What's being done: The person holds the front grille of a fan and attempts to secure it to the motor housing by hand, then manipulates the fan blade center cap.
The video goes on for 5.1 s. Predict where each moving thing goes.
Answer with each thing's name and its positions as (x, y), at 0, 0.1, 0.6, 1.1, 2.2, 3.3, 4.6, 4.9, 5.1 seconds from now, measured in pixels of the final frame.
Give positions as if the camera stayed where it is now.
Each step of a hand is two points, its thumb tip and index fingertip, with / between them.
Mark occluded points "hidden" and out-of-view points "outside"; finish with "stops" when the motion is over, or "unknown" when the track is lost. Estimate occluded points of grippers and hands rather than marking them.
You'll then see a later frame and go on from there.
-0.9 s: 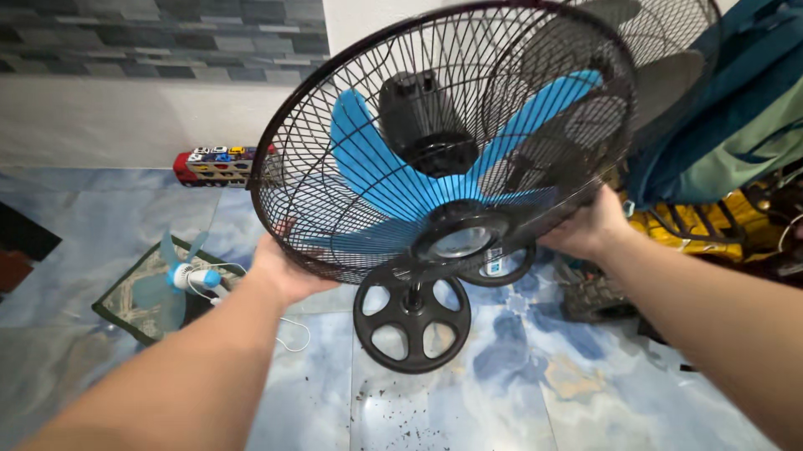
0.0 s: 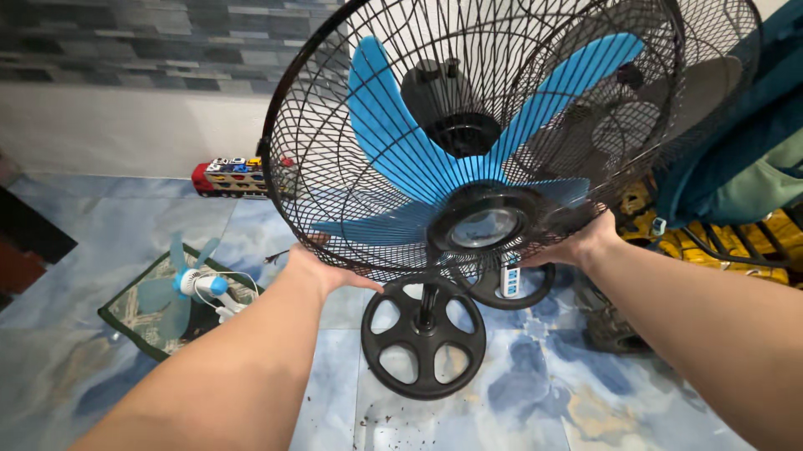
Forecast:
black wire grille of the blue-bladed fan: (474, 144) (474, 144) (476, 143) (464, 144) (448, 128) (479, 162) (497, 143) (481, 148) (490, 144)
left hand: (308, 221)/(363, 221) (312, 221)/(363, 218) (317, 223)/(362, 217) (334, 228)/(365, 223) (344, 258)/(360, 252) outside/(437, 19) (576, 135)/outside unknown
right hand: (588, 198)/(529, 195) (592, 199)/(529, 197) (596, 207)/(552, 216) outside outside (613, 167)/(588, 166) (557, 243)/(524, 244) (551, 223)/(528, 206) (544, 231)/(526, 218)

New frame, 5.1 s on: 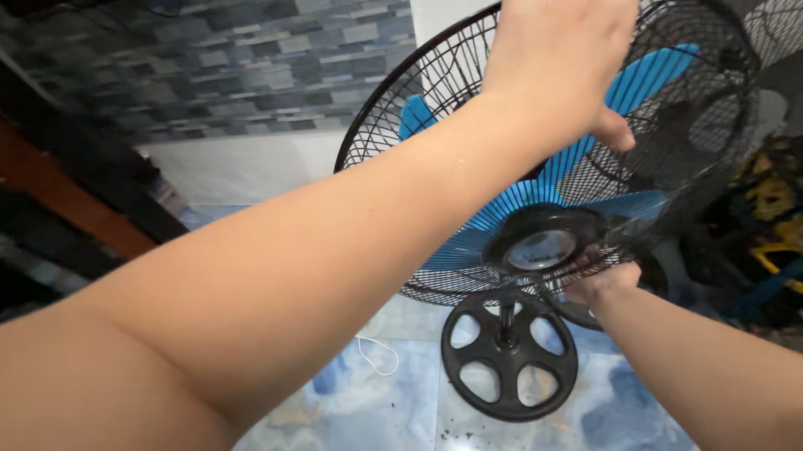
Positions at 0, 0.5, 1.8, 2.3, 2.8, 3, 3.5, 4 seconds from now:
black wire grille of the blue-bladed fan: (546, 160) (541, 160) (527, 179) (530, 190) (527, 175) (530, 179) (528, 167) (518, 182)
left hand: (617, 139)/(604, 16) (620, 144)/outside (343, 112)/(409, 157) (326, 176)/(382, 190) (392, 267)/(434, 279) (398, 266)/(437, 272) (406, 271)/(438, 272) (565, 291)/(558, 299)
right hand: (623, 245)/(601, 231) (629, 250)/(597, 226) (695, 52)/(632, 104) (737, 52)/(654, 110) (653, 201)/(595, 219) (643, 202)/(591, 219) (674, 228)/(627, 233) (725, 202)/(693, 224)

